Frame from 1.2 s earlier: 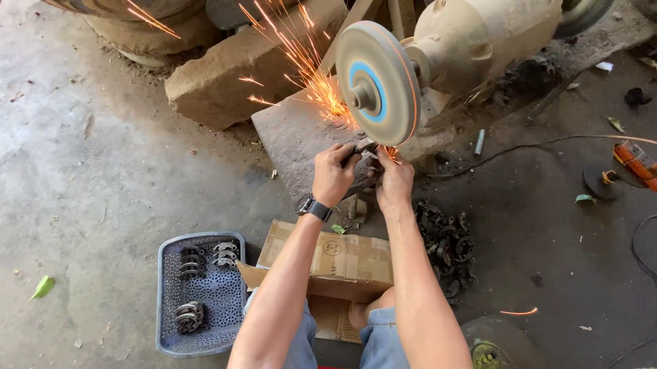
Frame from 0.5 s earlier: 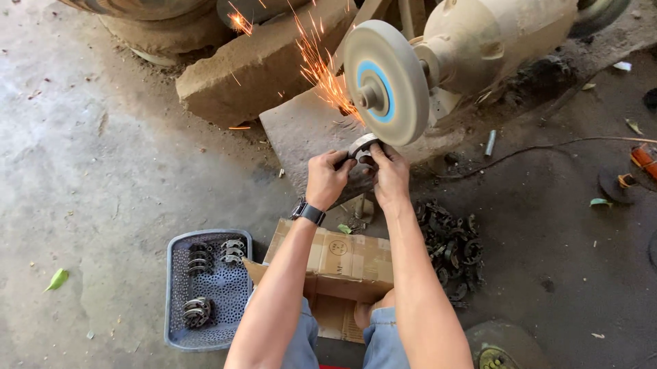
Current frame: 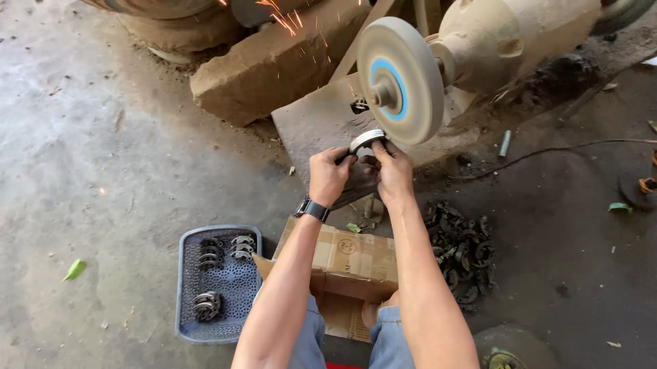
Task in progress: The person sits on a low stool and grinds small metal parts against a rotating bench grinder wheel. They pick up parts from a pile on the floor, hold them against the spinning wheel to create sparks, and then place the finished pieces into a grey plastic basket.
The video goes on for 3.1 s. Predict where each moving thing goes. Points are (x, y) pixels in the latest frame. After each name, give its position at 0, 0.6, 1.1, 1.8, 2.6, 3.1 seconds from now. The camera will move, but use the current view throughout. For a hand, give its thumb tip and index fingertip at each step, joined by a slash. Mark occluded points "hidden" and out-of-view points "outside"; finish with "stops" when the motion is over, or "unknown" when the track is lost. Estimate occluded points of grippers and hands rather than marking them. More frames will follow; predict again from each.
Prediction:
curved metal clutch shoe: (366, 141) (359, 143) (357, 147) (386, 152) (373, 153) (369, 151)
left hand: (354, 158)/(350, 149) (347, 160)/(344, 152) (346, 159)/(344, 153) (373, 150)/(371, 152) (362, 164)/(361, 164) (352, 156)/(354, 148)
right hand: (378, 141)/(373, 139) (369, 144)/(367, 140) (372, 146)/(368, 143) (398, 156)/(392, 153) (384, 146)/(378, 146) (378, 152)/(371, 148)

